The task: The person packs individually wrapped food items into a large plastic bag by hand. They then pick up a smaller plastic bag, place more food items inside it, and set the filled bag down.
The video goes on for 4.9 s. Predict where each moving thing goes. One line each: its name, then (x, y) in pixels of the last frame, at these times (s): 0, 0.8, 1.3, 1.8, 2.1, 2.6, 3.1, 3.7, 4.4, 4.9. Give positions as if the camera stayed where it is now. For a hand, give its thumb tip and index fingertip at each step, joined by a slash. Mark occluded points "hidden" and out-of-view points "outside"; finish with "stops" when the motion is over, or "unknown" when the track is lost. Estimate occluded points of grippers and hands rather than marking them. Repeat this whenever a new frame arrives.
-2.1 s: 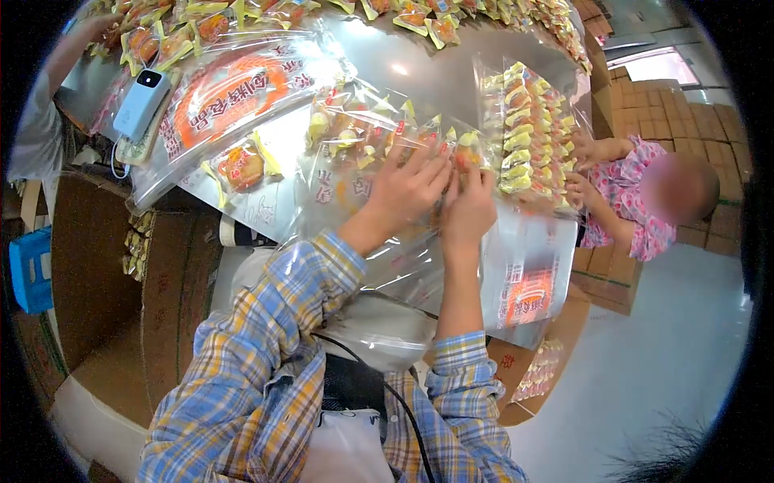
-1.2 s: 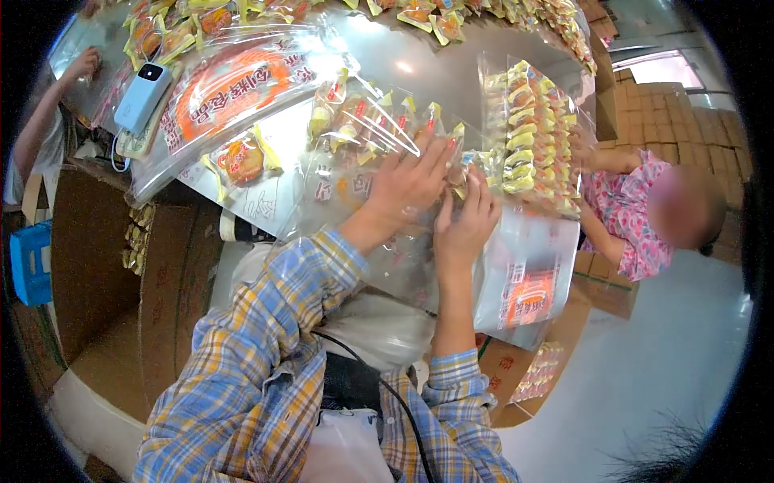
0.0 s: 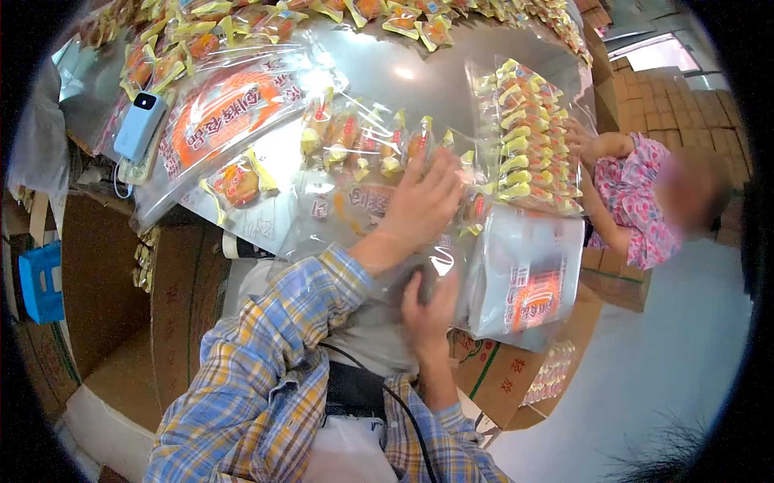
large clear printed plastic bag: (381, 208) (391, 212) (397, 220) (398, 228) (399, 233) (402, 229) (397, 222) (397, 220) (387, 227) (392, 238)
left hand: (449, 200)/(462, 172) (470, 219)/(484, 194) (479, 194)/(494, 167) (456, 202)/(469, 178) (461, 217)/(479, 196) (440, 208)/(457, 175) (435, 204)/(459, 183) (421, 198)/(440, 178) (415, 208)/(428, 170) (414, 201)/(423, 162)
right hand: (413, 283)/(433, 261) (457, 298)/(473, 274) (476, 315)/(481, 299) (474, 318)/(476, 305) (471, 319)/(470, 308) (474, 320)/(473, 312) (484, 316)/(485, 309) (497, 329)/(507, 329) (387, 289)/(410, 258) (398, 261)/(440, 228)

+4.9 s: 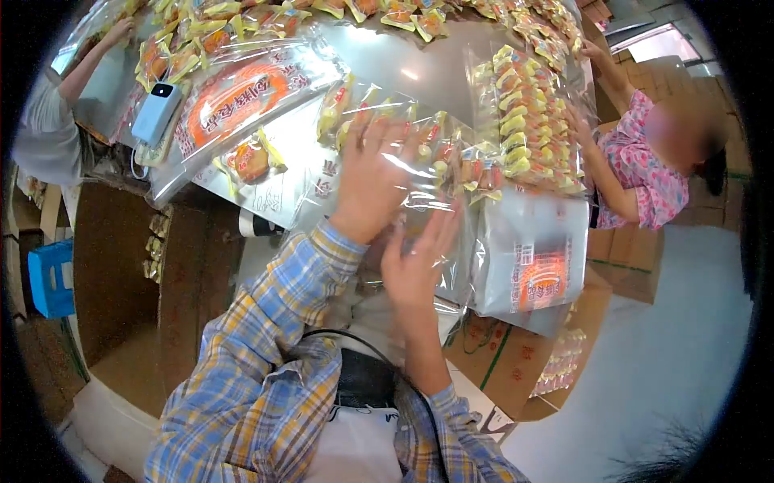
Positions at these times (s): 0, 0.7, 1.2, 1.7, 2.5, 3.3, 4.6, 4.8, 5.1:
large clear printed plastic bag: (393, 205) (414, 182) (407, 185) (409, 176) (379, 174) (361, 184) (385, 174) (391, 170) (393, 164)
left hand: (413, 170)/(419, 133) (411, 163)/(430, 126) (424, 164)/(436, 133) (421, 155)/(443, 129) (195, 390)/(219, 362) unknown
right hand: (400, 229)/(438, 194) (448, 172)/(452, 146) (437, 173)/(448, 155) (439, 169)/(455, 148) (426, 172)/(444, 144) (441, 176)/(452, 151) (438, 176)/(448, 151) stops

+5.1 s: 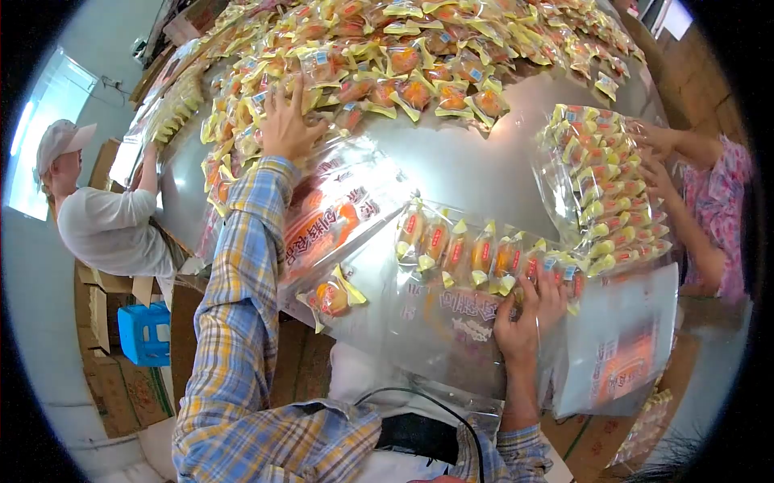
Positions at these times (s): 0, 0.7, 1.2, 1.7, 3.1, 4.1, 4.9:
yellow-wrapped pastry: hidden hidden hidden hidden (468, 459) (475, 459) (502, 476)
yellow-wrapped pastry: hidden hidden hidden hidden (434, 431) (428, 425) (429, 447)
yellow-wrapped pastry: hidden hidden hidden hidden (399, 474) (369, 462) (361, 461)
yellow-wrapped pastry with blue label: hidden hidden hidden hidden hidden (388, 410) (397, 423)
left hand: (321, 122)/(298, 76) (328, 103)/(304, 64) (319, 80)/(301, 58) (294, 87)/(303, 58) (425, 450)/(441, 425) (377, 443)/(429, 374) (373, 451)/(459, 399)
right hand: (513, 296)/(522, 275) (514, 299)/(521, 279) (514, 302)/(521, 282) (517, 299)/(523, 280) (441, 474)/(474, 431) (472, 464)/(467, 435) outside/(480, 468)

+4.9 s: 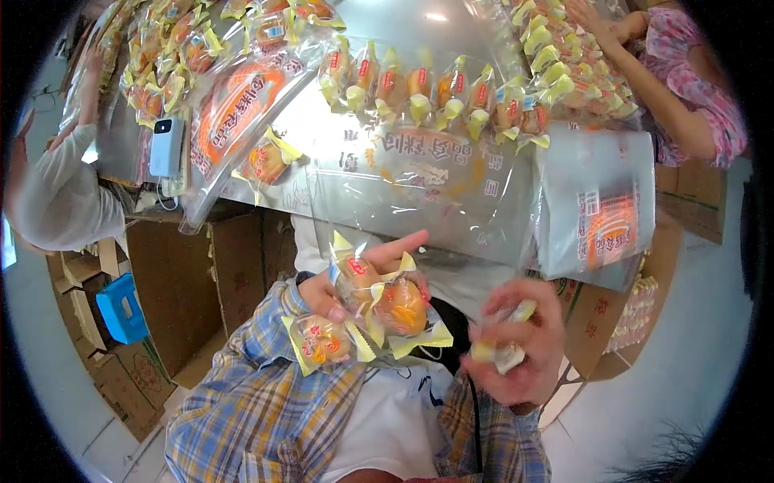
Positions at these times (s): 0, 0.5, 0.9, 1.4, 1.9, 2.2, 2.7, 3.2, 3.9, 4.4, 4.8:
yellow-wrapped pastry: (505, 336) (477, 271) (469, 280) (475, 277) (467, 275) (462, 277) (464, 283) (455, 284) (455, 283) stops
yellow-wrapped pastry: (403, 308) (400, 318) (406, 324) (408, 323) (402, 313) (404, 316) (407, 317) (410, 319) stops
yellow-wrapped pastry with blue label: (356, 280) (350, 291) (357, 293) (359, 292) (354, 288) (355, 288) (358, 291) (363, 290) (367, 291) (373, 293) (373, 293)
left hand: (333, 321)/(427, 242) (327, 328)/(420, 261) (332, 332)/(431, 263) (332, 332)/(437, 257) (334, 323)/(418, 258) (333, 323)/(420, 257) (338, 328)/(425, 267) (338, 326)/(432, 275) (342, 325)/(431, 273) (353, 326)/(437, 270) (353, 327)/(437, 274)
right hand: (444, 366)/(474, 325) (427, 277)/(426, 245) (433, 281)/(443, 260) (435, 273)/(440, 251) (433, 277)/(428, 254) (429, 279)/(423, 257) (424, 280)/(436, 272) (430, 280)/(444, 267) (429, 280)/(443, 265) (430, 281)/(440, 258) (431, 280)/(442, 267)

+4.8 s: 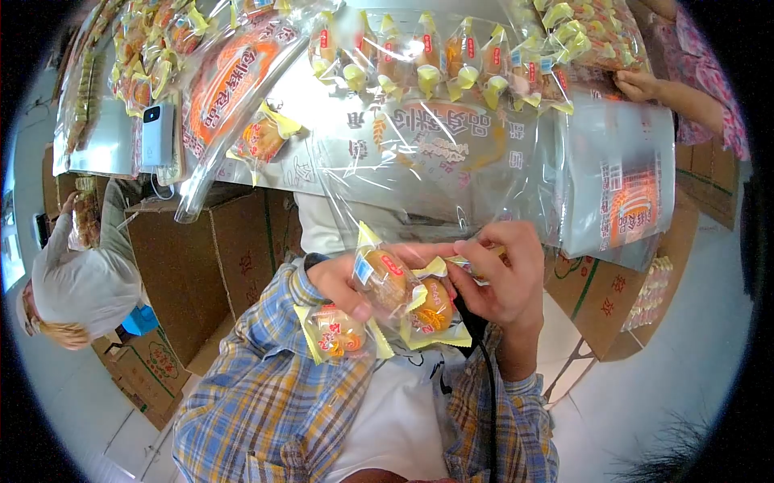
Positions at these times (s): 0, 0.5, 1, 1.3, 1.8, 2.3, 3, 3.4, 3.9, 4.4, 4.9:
large clear printed plastic bag: (433, 133) (433, 132) (433, 132) (436, 132) (429, 133) (429, 133) (428, 125) (427, 106) (431, 100) (429, 112) (447, 118)
yellow-wrapped pastry: (480, 262) (472, 265) (479, 264) (480, 261) (483, 324) (466, 216) (377, 109) (345, 109) (336, 95) (334, 95) (357, 98)
yellow-wrapped pastry: (432, 307) (433, 308) (433, 312) (437, 314) (407, 319) (381, 332) (330, 263) (335, 223) (303, 228) (304, 247) (314, 270)
yellow-wrapped pastry: (336, 333) (337, 333) (337, 336) (341, 335) (314, 352) (299, 366) (296, 314) (300, 281) (273, 287) (281, 312) (294, 338)
yellow-wrapped pastry with blue label: (385, 279) (385, 278) (387, 283) (393, 279) (352, 297) (332, 316) (287, 254) (298, 217) (262, 224) (253, 247) (258, 271)
left hand: (362, 320)/(455, 255) (361, 320)/(453, 258) (358, 324)/(452, 260) (369, 319)/(458, 250) (332, 345)/(424, 242) (316, 361)/(396, 269) (275, 283)/(332, 222) (290, 241)/(335, 181) (252, 245)/(296, 200) (251, 284)/(296, 210) (260, 308)/(298, 227)
right hand: (449, 262)/(462, 249) (447, 261)/(465, 247) (447, 262)/(468, 242) (451, 260)/(471, 240) (448, 341)/(449, 297) (460, 215)/(520, 155) (358, 115)/(383, 58) (349, 137)/(376, 64) (349, 136)/(365, 82) (345, 148)/(343, 114) (352, 136)/(383, 85)

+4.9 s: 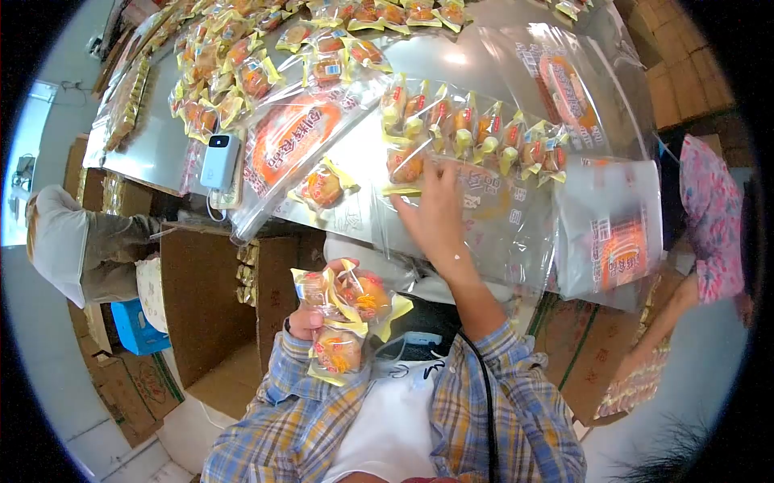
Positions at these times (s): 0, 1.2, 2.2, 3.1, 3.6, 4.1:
large clear printed plastic bag: (469, 187) (455, 188) (454, 190) (457, 183) (461, 185) (453, 184)
yellow-wrapped pastry: (405, 165) (381, 153) stops
yellow-wrapped pastry: (363, 295) (340, 271) (454, 318) (477, 230) (408, 169) (411, 172)
yellow-wrapped pastry: (337, 350) (328, 337) (362, 365) (359, 330) (363, 337) (350, 330)
yellow-wrapped pastry with blue label: (314, 290) (295, 280) (343, 312) (345, 284) (352, 291) (334, 285)
left hand: (315, 319)/(351, 260) (300, 305)/(324, 244) (342, 355)/(376, 296) (354, 321)/(375, 267) (360, 328)/(379, 272) (343, 317)/(362, 276)
right hand: (398, 195)/(425, 158) (410, 279)/(405, 249) (460, 334)/(456, 287) (474, 250)/(486, 216) (404, 200)/(420, 164) (412, 204)/(429, 163)

